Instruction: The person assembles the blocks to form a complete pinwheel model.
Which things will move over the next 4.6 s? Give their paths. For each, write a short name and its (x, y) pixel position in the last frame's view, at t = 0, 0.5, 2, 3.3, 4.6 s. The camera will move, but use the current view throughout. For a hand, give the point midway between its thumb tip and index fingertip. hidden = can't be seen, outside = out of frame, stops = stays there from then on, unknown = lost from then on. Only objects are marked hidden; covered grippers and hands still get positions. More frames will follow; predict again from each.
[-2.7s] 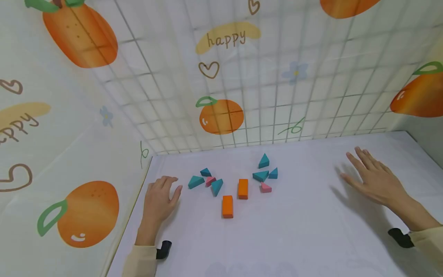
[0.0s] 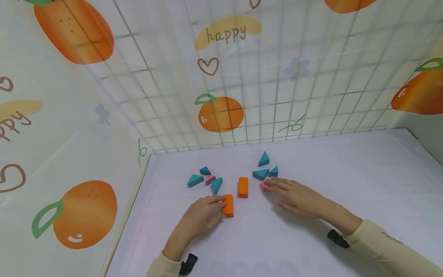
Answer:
orange rectangular block: (228, 205) (231, 208) (238, 212) stops
left hand: (224, 210) (227, 212) (235, 216) stops
right hand: (269, 194) (269, 195) (267, 194) (249, 195) (249, 195)

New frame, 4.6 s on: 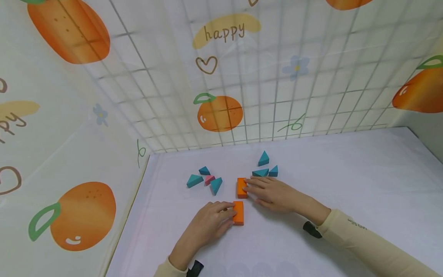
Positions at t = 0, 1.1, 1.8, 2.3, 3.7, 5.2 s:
right hand: (249, 195) (248, 196) (245, 198) (245, 200) (246, 201) (264, 189)

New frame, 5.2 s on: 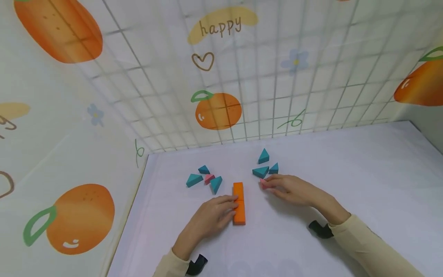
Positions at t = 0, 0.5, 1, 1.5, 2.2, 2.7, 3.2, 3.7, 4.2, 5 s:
small pink triangular block: (264, 184) (264, 184) (263, 184) (263, 185) (262, 185) (260, 185) (257, 185) (254, 184) (253, 183) (248, 182)
right hand: (264, 187) (263, 189) (264, 189) (264, 189) (263, 189) (261, 189) (258, 189) (256, 190) (256, 190) (251, 188)

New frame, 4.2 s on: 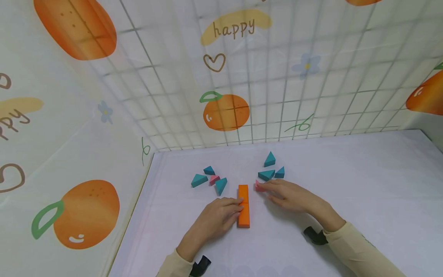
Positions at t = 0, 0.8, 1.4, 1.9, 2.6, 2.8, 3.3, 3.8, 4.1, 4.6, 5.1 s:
small pink triangular block: (259, 186) (254, 184) (248, 181) (246, 181) (243, 181) stops
right hand: (261, 193) (257, 190) (251, 188) (249, 188) (245, 188) stops

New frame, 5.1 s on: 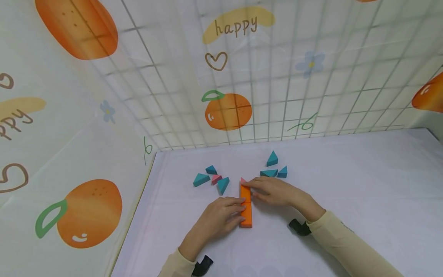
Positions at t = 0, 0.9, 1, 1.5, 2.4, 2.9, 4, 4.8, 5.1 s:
large teal triangular block: (269, 173) (269, 173) (269, 173) (269, 173) (268, 175) (267, 175) (259, 176) (257, 175) (255, 175)
right hand: (246, 189) (246, 189) (246, 189) (264, 177) (270, 177) (271, 180) (261, 181) stops

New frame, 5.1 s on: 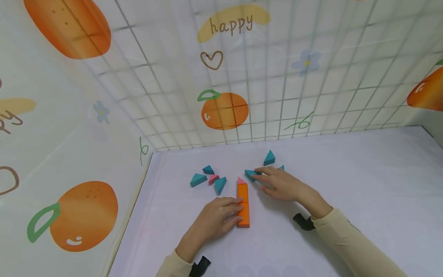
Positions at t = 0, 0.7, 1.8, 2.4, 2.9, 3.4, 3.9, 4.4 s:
large teal triangular block: (252, 175) (248, 177) (246, 179) stops

